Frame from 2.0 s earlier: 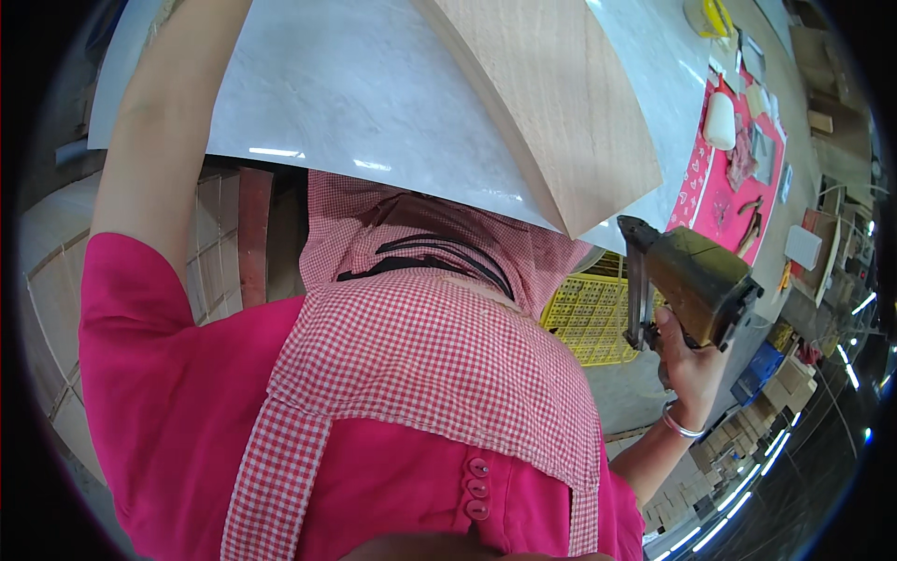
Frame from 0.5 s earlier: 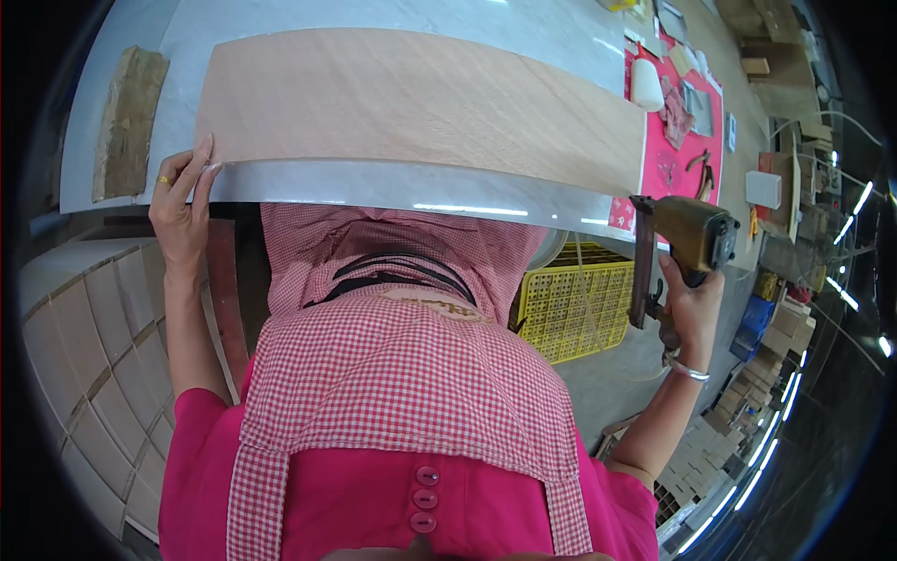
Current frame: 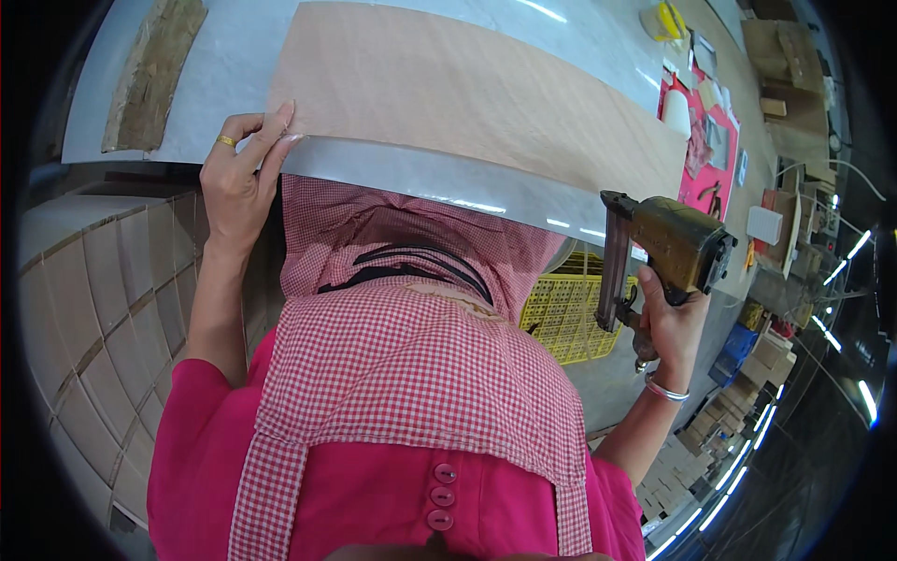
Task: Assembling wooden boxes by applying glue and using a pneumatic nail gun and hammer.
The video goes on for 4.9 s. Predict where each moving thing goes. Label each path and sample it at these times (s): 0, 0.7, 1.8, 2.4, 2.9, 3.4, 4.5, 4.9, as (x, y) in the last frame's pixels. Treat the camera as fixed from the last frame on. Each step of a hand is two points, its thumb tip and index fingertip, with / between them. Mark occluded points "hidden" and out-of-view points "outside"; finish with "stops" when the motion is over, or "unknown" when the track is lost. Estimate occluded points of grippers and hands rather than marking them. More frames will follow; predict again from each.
long wooden box: (484, 101) (450, 94) (393, 83) (356, 56) (362, 52) (304, 157) (356, 82) (381, 58)
pneumatic nail gun: (664, 259) (622, 241) (569, 229) (418, 130) (423, 129) (478, 196) (539, 277) (546, 261)
left hand: (282, 136)/(288, 103) (292, 140)/(292, 105) (307, 144)/(292, 97) (329, 146)/(338, 14) (332, 146)/(346, 23) (271, 255)/(228, 167) (387, 220)/(371, 174) (393, 184)/(385, 135)
right hand: (642, 269)/(652, 263) (593, 267)/(617, 249) (535, 252)/(563, 241) (383, 187)/(433, 158) (390, 196)/(431, 162) (443, 259)/(486, 193) (518, 308)/(542, 281) (518, 289)/(537, 269)

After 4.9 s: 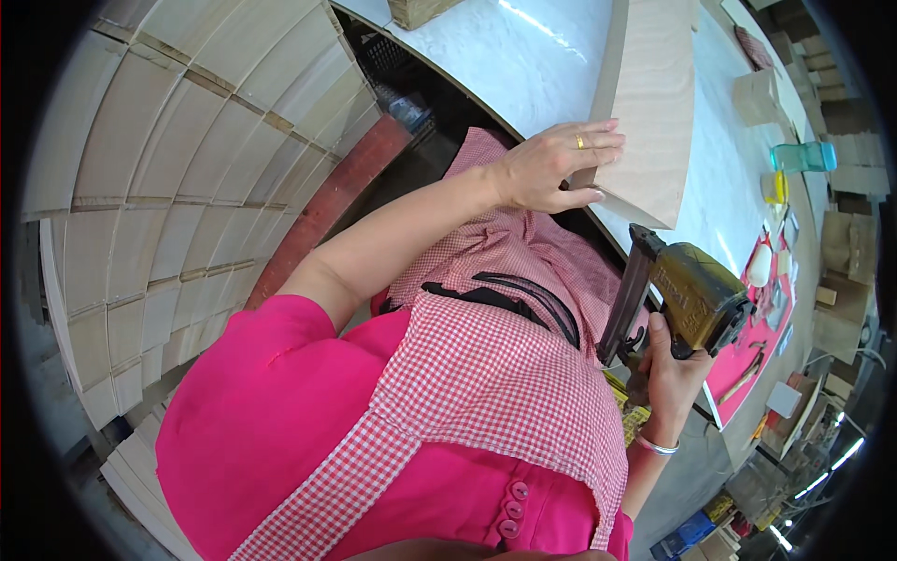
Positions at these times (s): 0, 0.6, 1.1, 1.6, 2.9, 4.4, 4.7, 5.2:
long wooden box: (648, 105) (648, 113) (648, 112) (647, 112) (642, 110) (648, 79) (644, 67) (627, 88)
pneumatic nail gun: (681, 302) (744, 366) (727, 350) (756, 357) (703, 277) (747, 375) stops
left hand: (598, 193)/(618, 155) (592, 194)/(620, 160) (587, 190)/(618, 162) (588, 189)/(616, 165) (592, 195)/(619, 170) (575, 105)/(567, 130) (607, 95)/(601, 96) (604, 122)/(586, 132)
right hand: (655, 315)/(667, 310) (739, 357)/(743, 363) (717, 362)/(735, 360) (747, 355)/(753, 358) (683, 270)/(686, 283) (705, 225)/(710, 215) (646, 153)/(649, 143) (677, 162)/(662, 161)

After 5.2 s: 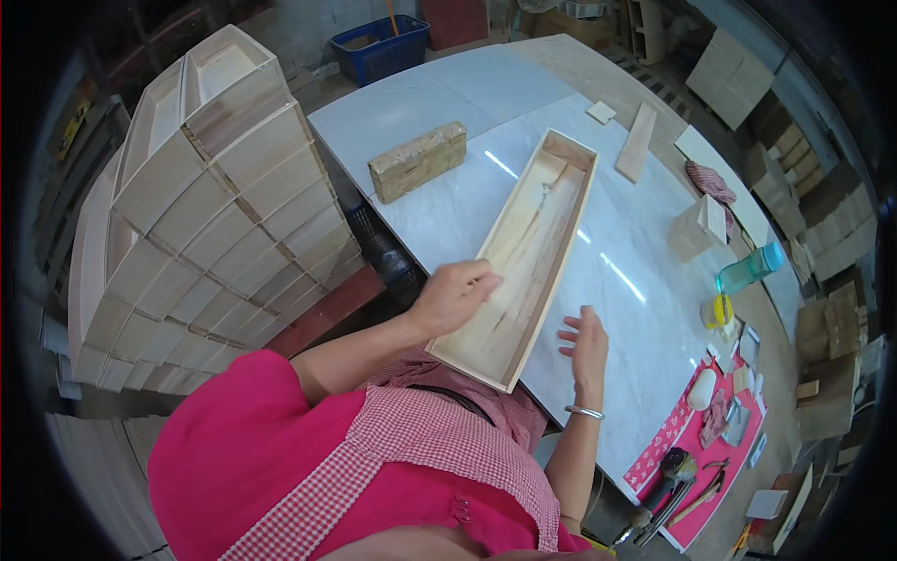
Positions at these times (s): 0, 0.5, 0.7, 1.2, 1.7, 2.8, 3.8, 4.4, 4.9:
long wooden box: (521, 255) (522, 257) (525, 256) (433, 132) (345, 117) (352, 123) (576, 244) stops
pneumatic nail gun: (669, 488) (669, 488) (669, 488) (669, 488) (669, 488) (669, 488) (669, 488) (674, 471) (697, 442)
left hand: (499, 284)/(489, 292) (461, 281)/(457, 285) (480, 304)/(469, 281) (376, 263)/(364, 196) (307, 296)/(284, 238) (315, 204)/(305, 156) (604, 353)/(663, 314) stops
right hand: (583, 310)/(577, 311) (531, 313)/(537, 301) (533, 316)/(537, 306) (543, 260)/(531, 274) (521, 271)/(503, 278) (515, 298)/(509, 280) (606, 368)/(657, 341) (665, 474)/(689, 478) (691, 456)/(707, 446)

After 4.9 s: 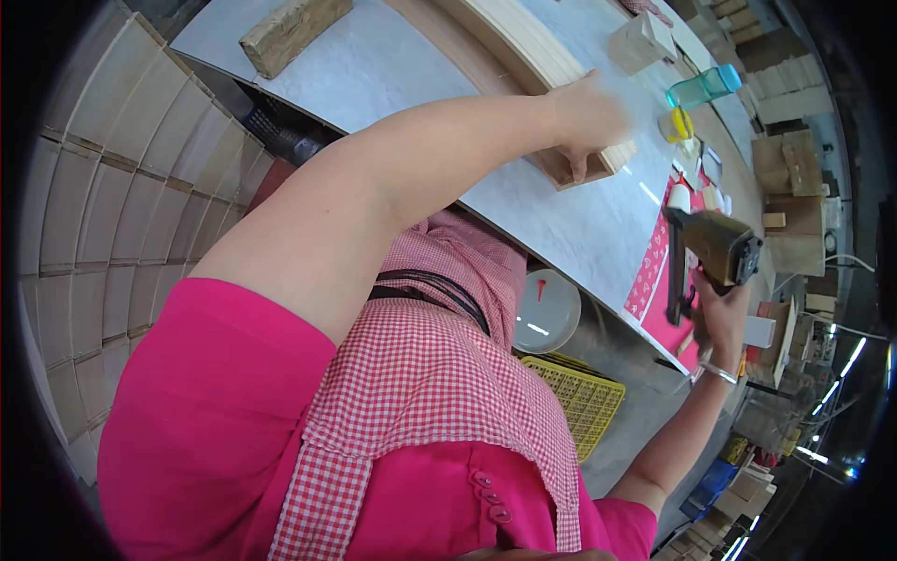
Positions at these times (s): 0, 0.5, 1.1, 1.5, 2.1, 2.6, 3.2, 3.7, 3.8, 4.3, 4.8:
long wooden box: (512, 63) (523, 67) (529, 69) (526, 68) (523, 66) (523, 64) (509, 48) (499, 65) (498, 63) (519, 73) (489, 43)
pneumatic nail gun: (711, 259) (682, 204) (680, 195) (679, 191) (696, 183) (692, 179) (711, 187) (680, 298) (680, 300) (692, 308) (692, 308)
right hand: (695, 277)/(708, 266) (673, 224)/(689, 204) (671, 218)/(685, 201) (672, 217)/(686, 199) (687, 204)/(697, 188) (682, 204)/(692, 188) (687, 207)/(699, 192) (663, 320)/(688, 300) (660, 321)/(687, 302) (669, 251)/(674, 253) (540, 126)/(546, 121)

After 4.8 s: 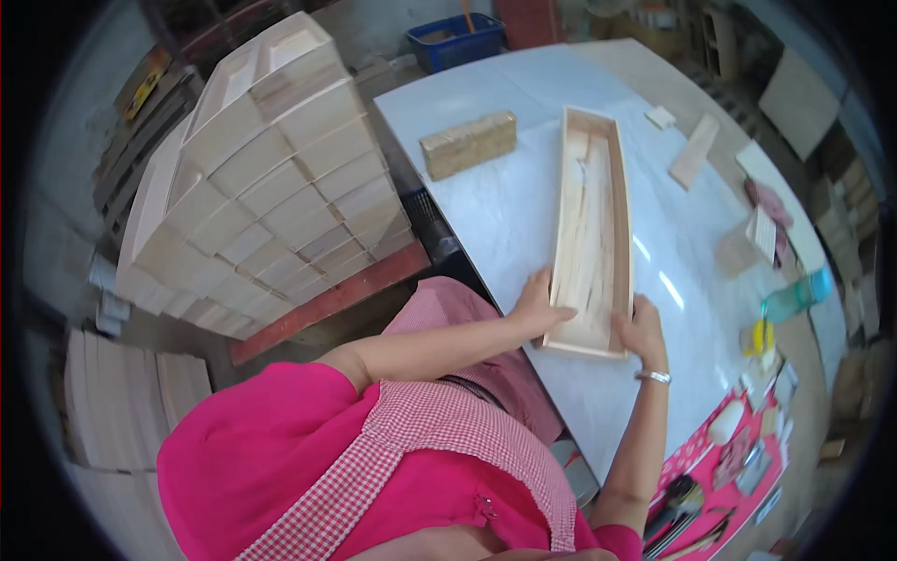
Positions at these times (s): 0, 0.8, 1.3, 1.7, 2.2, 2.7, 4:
long wooden box: (593, 224) (115, 144) (170, 158) hidden hidden hidden hidden
left hand: (570, 307)/(562, 270) (114, 201)/(103, 168) (155, 195)/(154, 177) unknown
right hand: (614, 311)/(624, 309) (484, 258)/(477, 259) (482, 280)/(477, 276) (500, 308)/(492, 300) (537, 308)/(539, 293) (564, 354)/(578, 335) (541, 370)/(536, 379)

